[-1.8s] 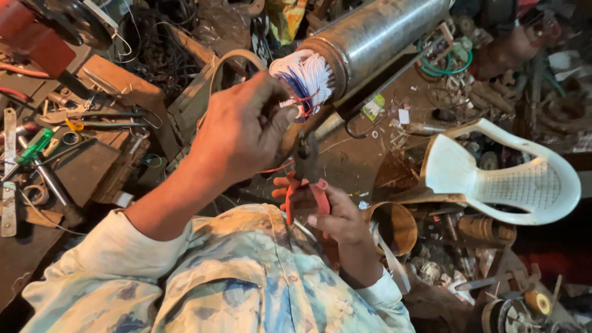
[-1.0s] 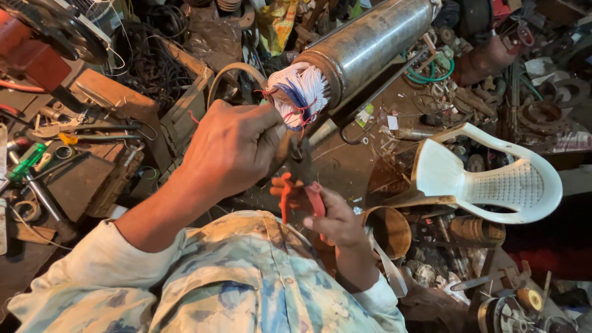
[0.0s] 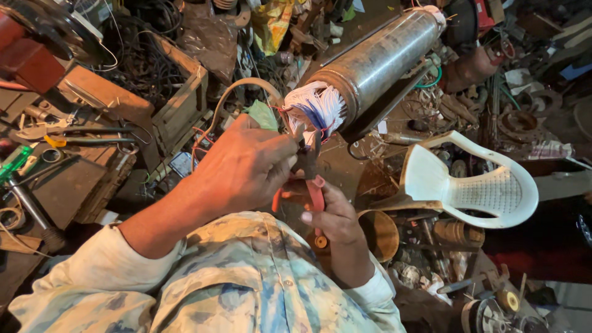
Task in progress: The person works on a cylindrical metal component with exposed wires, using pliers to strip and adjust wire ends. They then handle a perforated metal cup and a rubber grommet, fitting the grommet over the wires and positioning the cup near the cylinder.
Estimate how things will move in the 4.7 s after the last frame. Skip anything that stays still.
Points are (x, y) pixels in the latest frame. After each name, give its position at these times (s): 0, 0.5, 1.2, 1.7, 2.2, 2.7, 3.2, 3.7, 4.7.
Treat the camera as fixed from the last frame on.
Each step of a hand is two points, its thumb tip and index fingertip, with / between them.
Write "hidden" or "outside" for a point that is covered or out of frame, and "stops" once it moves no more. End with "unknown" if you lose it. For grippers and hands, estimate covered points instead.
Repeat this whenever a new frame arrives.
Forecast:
red-handled pliers: (308, 171) (328, 189) (363, 160) (343, 155) stops
thin red tie wire: (301, 145) (282, 172) (273, 174) (292, 190) (303, 221) (348, 179) (322, 131) (316, 138) (313, 139)
left hand: (288, 164)/(284, 161) (263, 174)/(268, 169) (263, 178)/(264, 169) (275, 189)/(280, 193) (302, 135)/(288, 137) (286, 129)/(288, 123) (281, 150)/(314, 126) (289, 144)/(310, 123) (290, 134)/(304, 121)
right hand: (308, 219)/(297, 177) (318, 217)/(318, 199) (340, 175)/(350, 164) (302, 211)/(313, 193) (329, 218)/(330, 212) (352, 202)/(353, 196) (309, 149)/(330, 133) (303, 155)/(327, 150) (308, 157)/(322, 147)

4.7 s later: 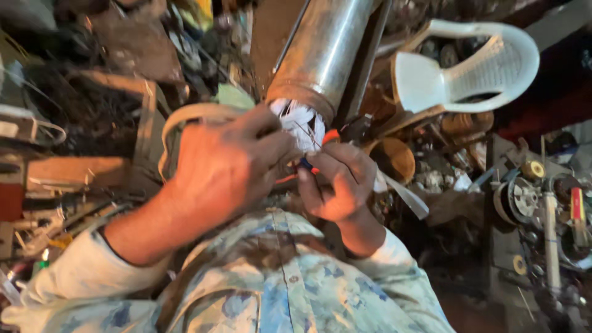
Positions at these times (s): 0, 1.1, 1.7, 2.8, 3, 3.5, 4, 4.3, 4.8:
thin red tie wire: (305, 154) (350, 181) (323, 125) (287, 179) (287, 184) (303, 167) (331, 116) (301, 138) (292, 134)
left hand: (281, 163)/(289, 146) (292, 167)/(294, 138) (284, 173)/(278, 147) (273, 187)/(276, 193) (268, 188)/(274, 200) (266, 177)/(263, 162) (280, 170)/(281, 145) (286, 165)/(281, 147) (266, 164)/(264, 140)
right hand: (307, 168)/(317, 156) (367, 179)/(376, 176) (335, 126)/(341, 127) (296, 161)/(298, 156) (292, 161)/(293, 161) (368, 132)/(368, 132) (357, 124)/(357, 120) (319, 118)/(319, 113) (319, 114)/(318, 110)

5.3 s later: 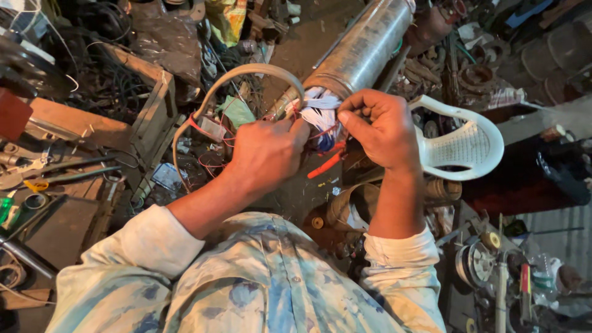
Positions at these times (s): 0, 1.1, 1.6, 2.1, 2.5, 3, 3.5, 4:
thin red tie wire: (324, 131) (322, 157) (323, 156) (318, 140) (323, 135) (331, 133) (340, 132) (332, 135)
left hand: (297, 141)/(297, 135) (325, 141)/(339, 107) (320, 128)/(316, 120) (306, 148)/(313, 130) (319, 136)/(312, 124) (324, 130)/(317, 119) (330, 138)/(329, 122) (326, 143)/(330, 130)
right hand: (344, 116)/(343, 114) (313, 161)/(319, 159) (316, 156)/(320, 150) (324, 142)/(329, 139) (327, 141)/(332, 135) (327, 145)/(336, 149) (328, 138)/(342, 149) (328, 142)/(337, 141)

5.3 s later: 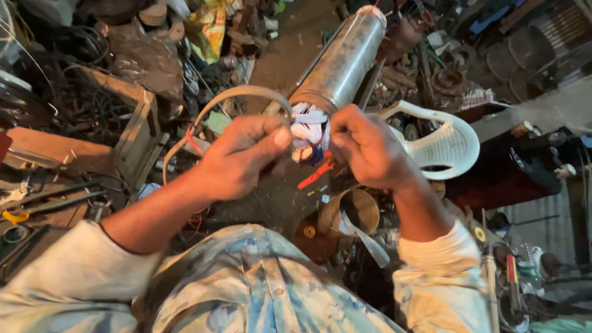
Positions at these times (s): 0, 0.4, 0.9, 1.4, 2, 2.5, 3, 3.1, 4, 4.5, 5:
red-handled pliers: (323, 166) (323, 166) (323, 166) (323, 166) (323, 166) (323, 166) (323, 166) (323, 166) (323, 166) (323, 166) (392, 148)
thin red tie wire: (310, 141) (307, 142) (312, 143) (324, 159) (310, 140) (318, 143) (318, 148) (316, 145) (298, 147) (316, 156) (316, 156)
left hand: (289, 134)/(298, 156) (284, 159)/(274, 162) (273, 156)/(265, 131) (316, 145)/(315, 147) (311, 165)/(301, 156) (313, 163)/(312, 156) (313, 156)/(314, 159) (308, 156)/(304, 161) (291, 168)/(296, 176) (277, 201)/(261, 172) (307, 182)/(333, 147)
right hand: (337, 136)/(337, 130) (323, 132)/(323, 123) (347, 140)/(354, 139) (341, 172)/(347, 166) (318, 134)/(323, 130) (328, 136)/(325, 126) (322, 154)/(329, 147) (330, 134)/(339, 135) (301, 144)/(290, 133) (350, 187)/(353, 177) (371, 165)/(379, 156)

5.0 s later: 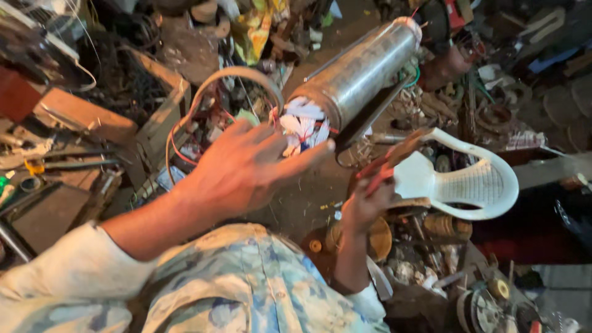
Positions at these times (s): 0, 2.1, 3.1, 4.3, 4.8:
red-handled pliers: (388, 162) (324, 221) (317, 244) (77, 190) (55, 163)
right hand: (365, 176)/(376, 169) (314, 246)/(307, 237) (302, 266)/(299, 251) (248, 218)/(246, 197) (294, 211)/(298, 201)

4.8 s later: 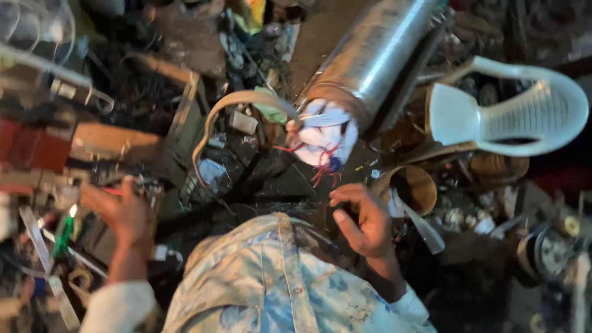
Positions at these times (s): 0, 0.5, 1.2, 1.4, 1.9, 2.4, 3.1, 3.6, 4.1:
red-handled pliers: (106, 191) (92, 199) stops
steel cylinder with white windings: (370, 65) (375, 60) (403, 91) (399, 88) stops
flat beige cable: (219, 105) (219, 105) (219, 105) (272, 157) (327, 235) (492, 256) (457, 184) (434, 185) (397, 192)
left hand: (111, 164)/(104, 168) (303, 134)/(286, 129) (377, 217)/(369, 175) (311, 195)/(304, 179) (359, 257)/(344, 245) (370, 166)/(395, 124) (381, 161)/(412, 131) (368, 170)/(413, 138) (373, 170)/(406, 137)
right hand: (336, 208)/(338, 198) (320, 151)/(355, 115) (399, 184)/(430, 160) (393, 227)/(410, 215) (312, 282)/(319, 248) (503, 267)/(517, 260) (455, 172)/(471, 171) (449, 170)/(435, 182) (408, 203)/(401, 204)

